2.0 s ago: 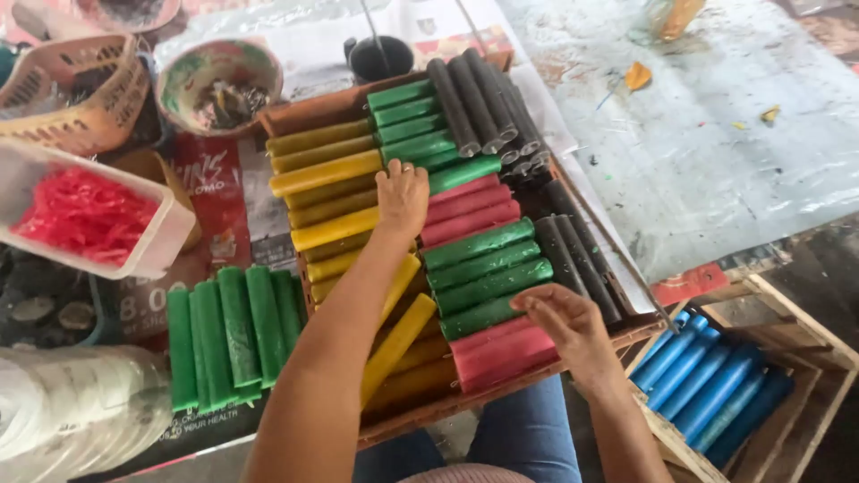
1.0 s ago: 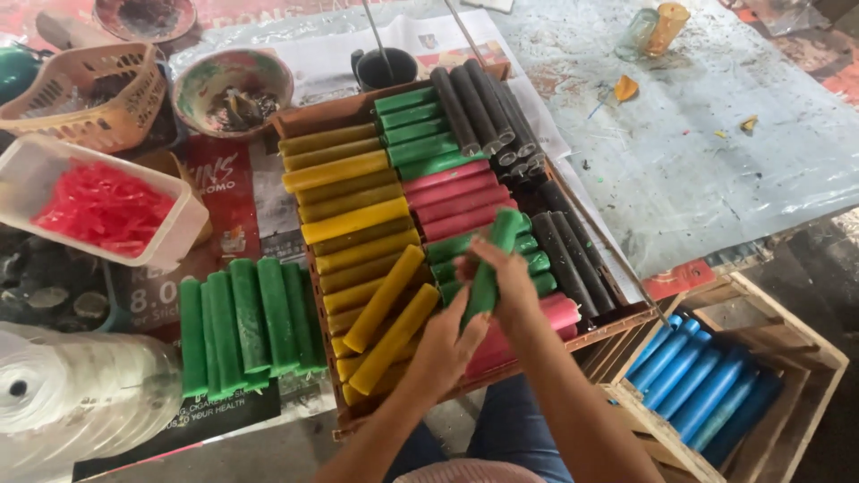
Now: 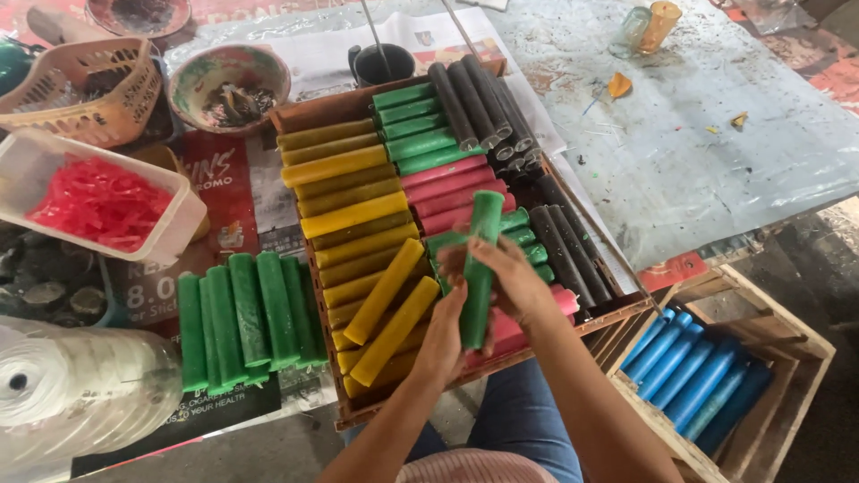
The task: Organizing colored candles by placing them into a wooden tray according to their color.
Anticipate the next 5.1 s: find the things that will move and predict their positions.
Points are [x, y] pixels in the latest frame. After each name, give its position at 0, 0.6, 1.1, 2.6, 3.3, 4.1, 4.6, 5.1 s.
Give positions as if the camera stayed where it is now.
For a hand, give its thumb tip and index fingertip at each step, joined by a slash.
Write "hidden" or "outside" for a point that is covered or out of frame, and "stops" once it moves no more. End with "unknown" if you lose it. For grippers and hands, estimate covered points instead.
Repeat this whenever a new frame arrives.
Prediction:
green candle: [479, 271] [476, 272] [491, 267] [485, 263] [472, 259] [477, 254] stops
left hand: [462, 280]/[492, 303] [461, 201]/[467, 198] [484, 199]/[486, 197] [478, 198]/[482, 198] [465, 186]/[472, 188] [474, 191]/[481, 192] [452, 179]/[464, 181] [461, 180]/[475, 186]
right hand: [466, 234]/[457, 235] [446, 258]/[459, 248] [461, 250]/[473, 246] [464, 271]/[486, 240] [469, 280]/[473, 246] [457, 288]/[482, 243] [478, 283]/[487, 239] [474, 287]/[490, 239]

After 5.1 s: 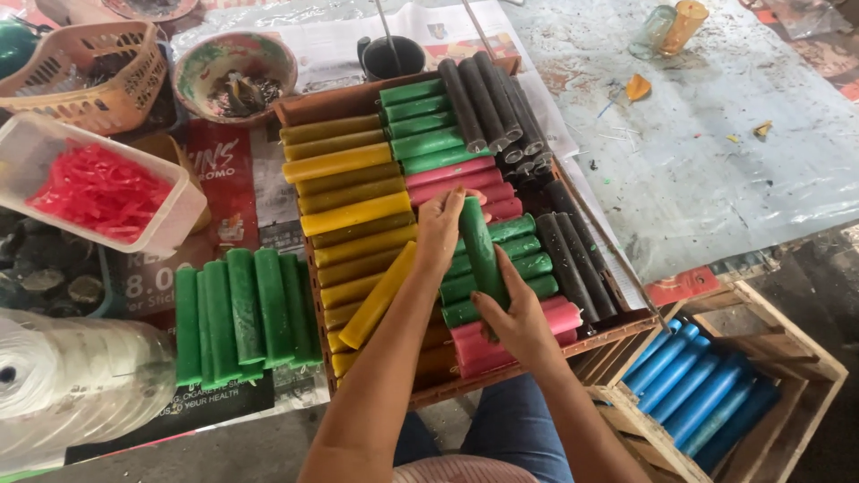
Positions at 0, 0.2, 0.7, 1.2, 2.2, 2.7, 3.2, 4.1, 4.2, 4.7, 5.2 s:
green candle: [483, 263] [484, 262] [511, 260] [680, 254] [187, 310] [186, 313] [188, 321] stops
green candle: [429, 144] [429, 144] [429, 144] [429, 144] [429, 144] [429, 144] [429, 144] [434, 139] [431, 135] [404, 186] [481, 272]
left hand: [467, 186]/[481, 192] [470, 188]/[480, 202] [506, 187]/[513, 192] [626, 198]/[631, 136] [207, 332]/[167, 324] [213, 333]/[171, 311] [425, 220]/[439, 217] [398, 155]/[401, 136] [406, 146]/[390, 138] [355, 227]/[377, 239] [488, 342]/[481, 316]
right hand: [475, 298]/[493, 248] [474, 301]/[495, 250] [492, 296]/[519, 244] [657, 267]/[661, 263] [465, 311]/[448, 285] [581, 263]/[572, 247] [619, 282]/[609, 259] [655, 299]/[646, 282] [657, 304]/[644, 282] [480, 299]/[481, 261] [458, 226]/[472, 224]

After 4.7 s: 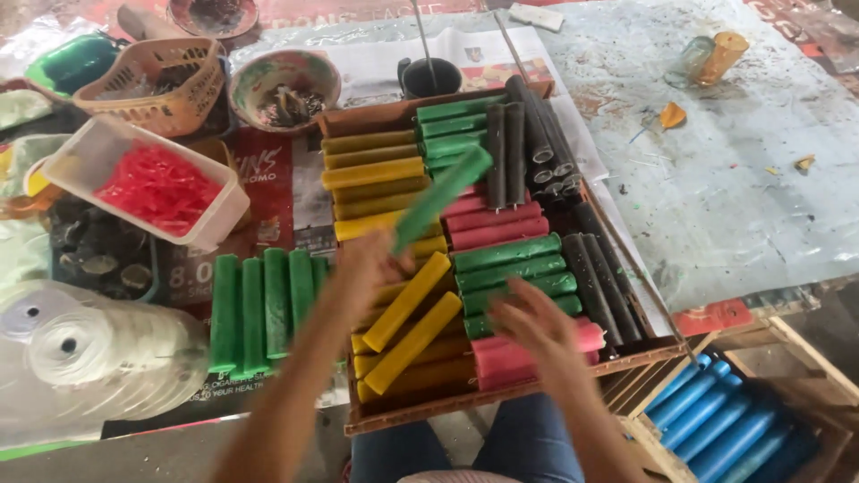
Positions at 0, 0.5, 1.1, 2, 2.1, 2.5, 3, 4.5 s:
green candle: [440, 199] [508, 286] [505, 288] [573, 245] [590, 240] [529, 256] [532, 257] [257, 301]
left hand: [391, 235]/[410, 248] [510, 357]/[505, 331] [509, 348]/[497, 318] [498, 342]/[506, 318] [489, 345]/[497, 325] [509, 287]/[501, 248] [475, 284]/[478, 267] [474, 209]/[464, 182]
right hand: [506, 312]/[508, 277] [489, 240]/[502, 240] [527, 227]/[509, 229] [581, 205]/[560, 227] [611, 194]/[596, 208] [544, 208]/[529, 227] [536, 214]/[527, 233] [551, 288]/[559, 252]

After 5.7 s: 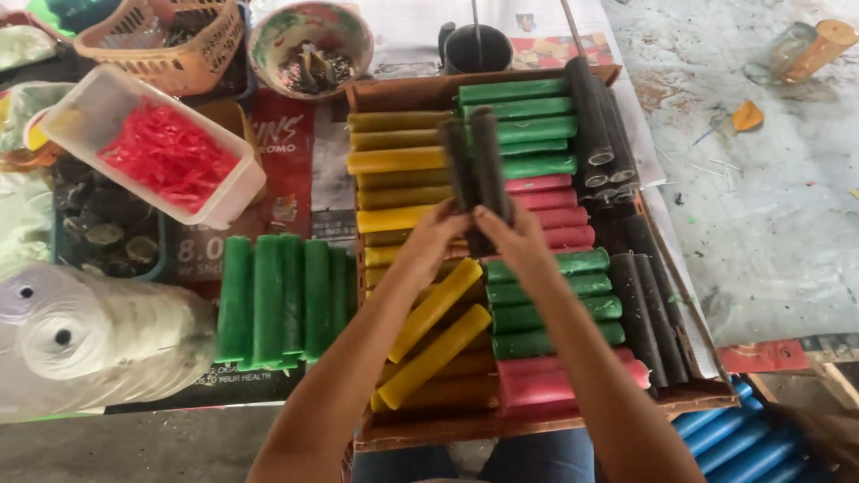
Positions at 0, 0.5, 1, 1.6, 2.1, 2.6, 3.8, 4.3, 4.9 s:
pair of black candles: [475, 174] [404, 86] [425, 116] [406, 132] stops
green candle: [523, 130] [523, 130] [523, 130] [527, 129] [494, 254] [530, 311] [509, 317] [575, 296] [502, 336]
left hand: [491, 212]/[480, 198] [404, 146]/[374, 92] [448, 149]/[424, 78] [500, 147]/[486, 125] [466, 287]/[443, 258] [512, 342]/[514, 330] [517, 292]/[482, 226] [551, 235]/[530, 189] [462, 161]/[469, 159]
right hand: [468, 217]/[473, 211] [455, 256]/[464, 193] [635, 369]/[624, 327] [635, 376]/[621, 343] [449, 284]/[442, 236] [489, 294]/[516, 289] [535, 334]/[514, 334] [572, 325]/[557, 319] [513, 386]/[499, 369]

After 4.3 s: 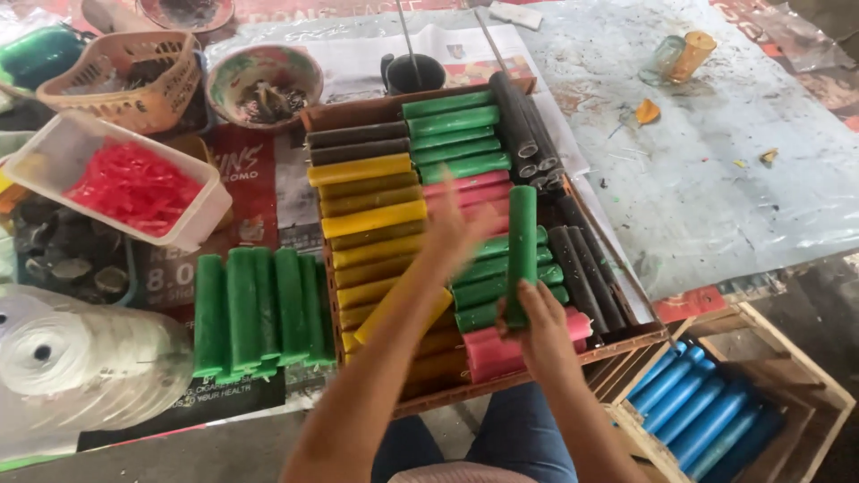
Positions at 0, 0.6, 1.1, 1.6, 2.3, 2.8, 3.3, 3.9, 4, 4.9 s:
green candle: [521, 258] [461, 296] [431, 325] [221, 299] [220, 311] stops
green candle: [454, 122] [454, 122] [454, 122] [454, 122] [454, 122] [460, 131] [468, 210] [520, 263] [528, 258] [520, 251]
left hand: [495, 213]/[471, 176] [411, 160]/[417, 158] [423, 353]/[409, 324] [236, 312]/[208, 303] [435, 171]/[438, 141] [421, 146]/[424, 143] [428, 241]/[433, 238] [473, 294]/[489, 295] [490, 276]/[516, 309] [502, 314]/[498, 258]
right hand: [522, 285]/[511, 284] [478, 338]/[465, 330] [491, 292]/[460, 284] [496, 317]/[479, 296] [526, 311]/[508, 293] [566, 324]/[542, 306] [425, 279]/[399, 250] [557, 205]/[512, 196] [551, 196]/[521, 199] [524, 202]/[521, 211]

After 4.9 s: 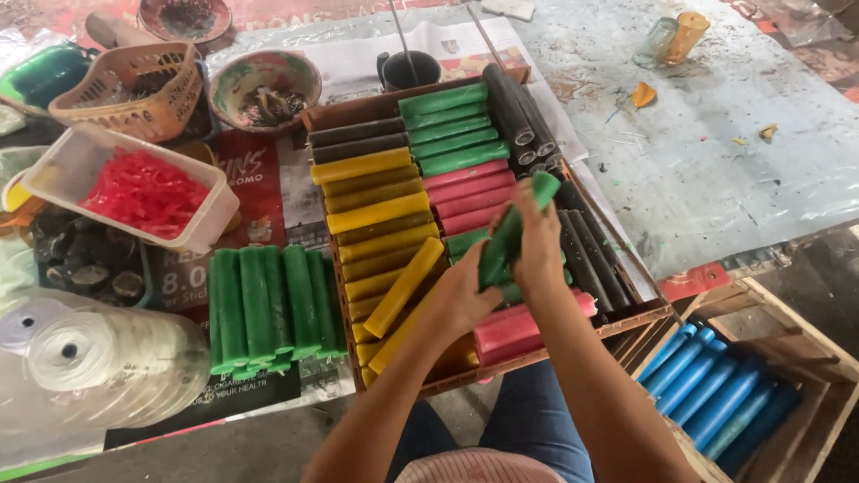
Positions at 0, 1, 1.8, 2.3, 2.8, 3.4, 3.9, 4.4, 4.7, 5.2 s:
green candle: [515, 233] [488, 247] [273, 293] [280, 302] stops
green candle: [464, 157] [464, 157] [464, 157] [464, 156] [464, 179] [481, 268] [502, 272] [504, 279] [494, 275] [491, 285]
left hand: [500, 296]/[495, 242] [462, 291]/[451, 252] [314, 309]/[295, 291] [446, 178]/[443, 150] [450, 189]/[444, 213] [446, 284]/[471, 300] [502, 308]/[506, 295] [496, 300]/[507, 300] [478, 291]/[490, 297] [492, 343]/[504, 296]
right hand: [516, 185]/[515, 195] [527, 190]/[517, 186] [552, 217]/[540, 237] [548, 290]/[544, 264] [510, 268]/[504, 244] [562, 176]/[544, 178] [528, 203]/[503, 212] [535, 205]/[506, 212] [559, 186]/[571, 194] [516, 239]/[501, 232]

